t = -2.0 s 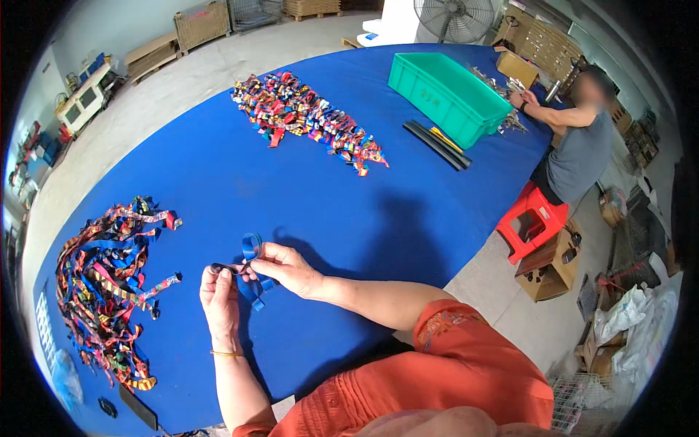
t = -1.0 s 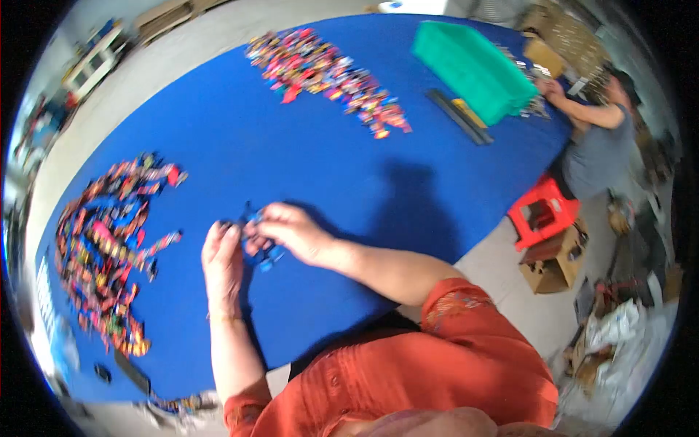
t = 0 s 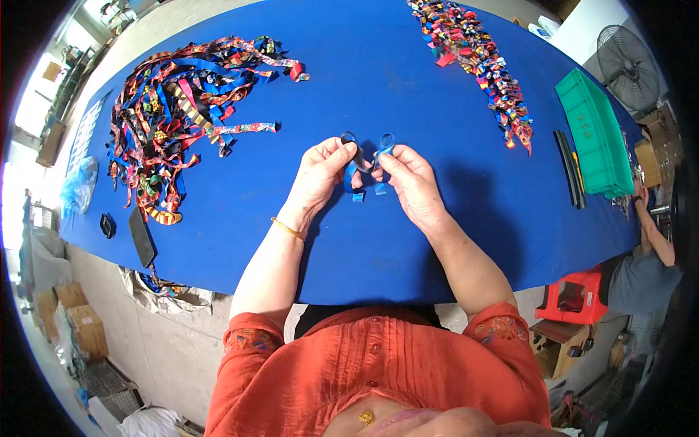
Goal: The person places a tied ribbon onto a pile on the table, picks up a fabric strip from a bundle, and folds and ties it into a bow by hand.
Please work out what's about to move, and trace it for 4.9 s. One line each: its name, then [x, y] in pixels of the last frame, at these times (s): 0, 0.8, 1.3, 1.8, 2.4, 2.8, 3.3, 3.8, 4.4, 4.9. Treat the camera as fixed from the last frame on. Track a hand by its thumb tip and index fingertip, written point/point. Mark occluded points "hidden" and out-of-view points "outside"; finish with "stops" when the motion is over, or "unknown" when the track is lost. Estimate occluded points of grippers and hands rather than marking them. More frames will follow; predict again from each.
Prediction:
left hand: [353, 145]/[358, 153] [367, 162]/[370, 162] [367, 160]/[369, 157] [362, 159]/[366, 156] [353, 144]/[359, 147] [348, 140]/[355, 144] [343, 138]/[349, 141] [340, 140]/[348, 146] [348, 141]/[356, 146] [359, 147]/[364, 146]
right hand: [384, 155]/[378, 157] [374, 168]/[372, 169] [377, 164]/[379, 169] [377, 164]/[374, 163] [385, 155]/[383, 155] [391, 152]/[389, 153] [400, 149]/[400, 147] [393, 153]/[391, 150] [389, 154]/[388, 151] [381, 163]/[379, 150]

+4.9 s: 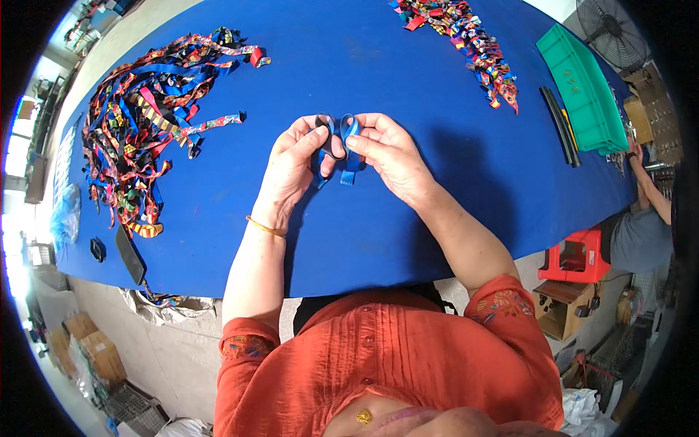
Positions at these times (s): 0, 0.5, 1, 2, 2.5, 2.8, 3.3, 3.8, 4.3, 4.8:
blue and black ribbon: [339, 150] [338, 145] [341, 146] [348, 141] [348, 149] [355, 156] [340, 141] [330, 141] [341, 148] [345, 142]
left hand: [325, 125]/[332, 123] [323, 127]/[331, 124] [327, 130]/[332, 128] [343, 141]/[342, 138] [350, 146]/[348, 145] [355, 150]/[352, 148] [340, 134]/[338, 137] [341, 147]/[326, 145] [350, 158]/[332, 152] [349, 151]/[331, 147]
right hand: [353, 139]/[350, 125] [353, 134]/[352, 123] [355, 135]/[354, 122] [352, 149]/[357, 126] [361, 136]/[357, 128] [357, 137]/[355, 147] [355, 142]/[358, 139] [353, 154]/[352, 143] [360, 148]/[350, 130] [357, 147]/[353, 124]

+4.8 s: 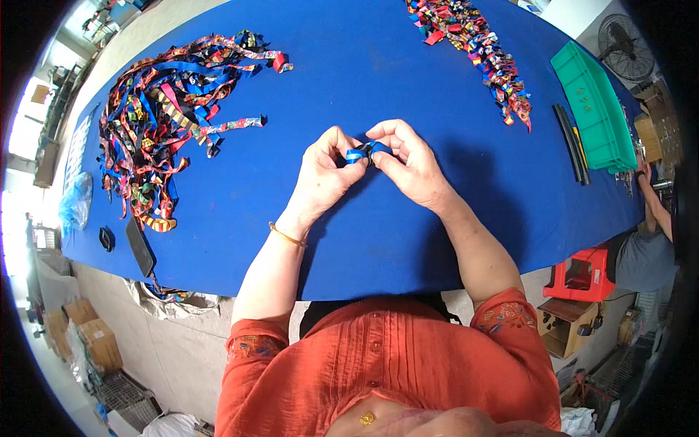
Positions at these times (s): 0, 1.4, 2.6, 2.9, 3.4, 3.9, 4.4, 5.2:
blue and black ribbon: [365, 152] [376, 155] [377, 150] [375, 159] [372, 156] [373, 164] [378, 161] [369, 161]
left hand: [368, 160]/[351, 156] [360, 165]/[360, 161] [354, 145]/[366, 136] [372, 153]/[375, 150] [365, 150]/[369, 151] [370, 157]/[371, 162] [371, 159]/[365, 168] [365, 154]/[361, 161]
right hand: [376, 158]/[372, 135] [380, 143]/[375, 149] [392, 130]/[392, 129] [385, 136]/[382, 136] [381, 147]/[377, 144] [380, 144]/[378, 145] [383, 138]/[384, 136] [375, 151]/[374, 154]

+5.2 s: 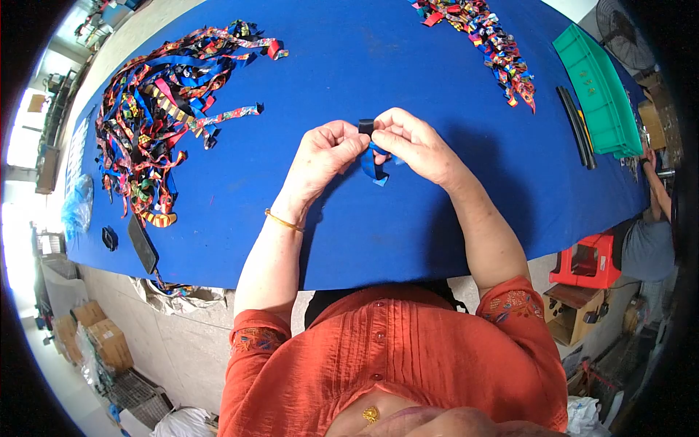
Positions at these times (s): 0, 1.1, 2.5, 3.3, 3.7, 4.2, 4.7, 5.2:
blue and black ribbon: [369, 144] [367, 128] [359, 125] [355, 128] [368, 131] [375, 118] [362, 125] [381, 142]
left hand: [364, 138]/[361, 145] [363, 129]/[367, 135] [348, 121]/[356, 124] [346, 117]/[349, 126] [363, 126]/[365, 130] [355, 121]/[349, 111] [364, 130]/[367, 135] [372, 137]/[373, 148]
right hand: [375, 134]/[374, 137] [377, 123]/[376, 128] [375, 128]/[366, 141] [371, 136]/[376, 128] [375, 123]/[375, 126] [390, 110]/[389, 115] [384, 118]/[374, 119] [383, 119]/[381, 121]

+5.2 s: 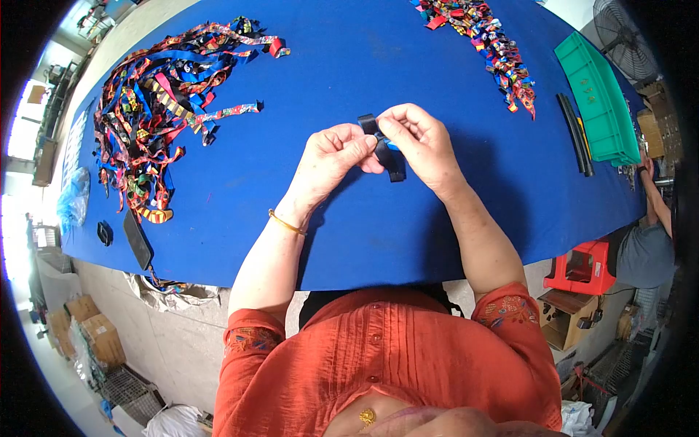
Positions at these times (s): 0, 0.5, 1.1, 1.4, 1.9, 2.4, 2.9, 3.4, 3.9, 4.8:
blue and black ribbon: [381, 143] [383, 139] [382, 148] [380, 145] [381, 148] [371, 134] [367, 130] [369, 133] [366, 135] [361, 132]
left hand: [373, 139]/[373, 150] [373, 138]/[382, 143] [374, 142]/[377, 153] [373, 140]/[370, 153] [375, 145]/[372, 156] [364, 132]/[362, 142] [362, 132]/[359, 140] [357, 126]/[362, 134] [348, 122]/[358, 131] [347, 123]/[355, 126]
right hand: [384, 121]/[382, 122] [387, 119]/[385, 122] [381, 124]/[378, 127] [383, 127]/[382, 128] [381, 129]/[382, 131] [385, 118]/[385, 118] [376, 128]/[376, 127] [378, 127]/[375, 129] [374, 131]/[372, 133] [381, 132]/[372, 119]

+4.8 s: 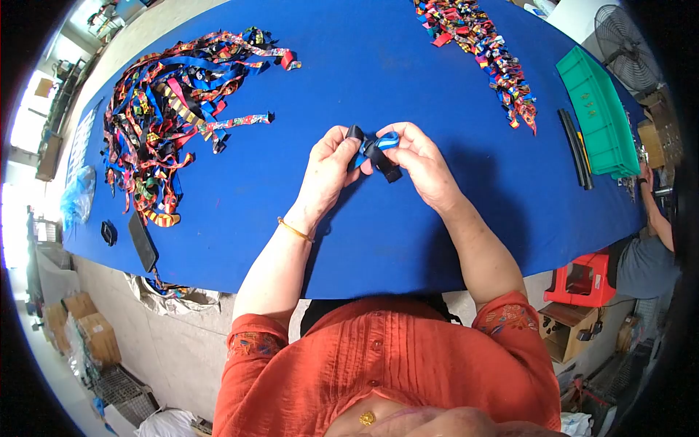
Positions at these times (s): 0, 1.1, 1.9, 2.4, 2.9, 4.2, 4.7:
left hand: [357, 138]/[364, 141] [346, 128]/[362, 149] [357, 132]/[370, 148] [352, 130]/[377, 151] [357, 131]/[382, 146] [352, 129]/[370, 150] [350, 133]/[369, 152]
right hand: [388, 147]/[380, 135] [384, 150]/[377, 128] [397, 133]/[382, 140] [406, 133]/[382, 140] [405, 132]/[373, 155] [399, 137]/[381, 149] [381, 152]/[376, 144]

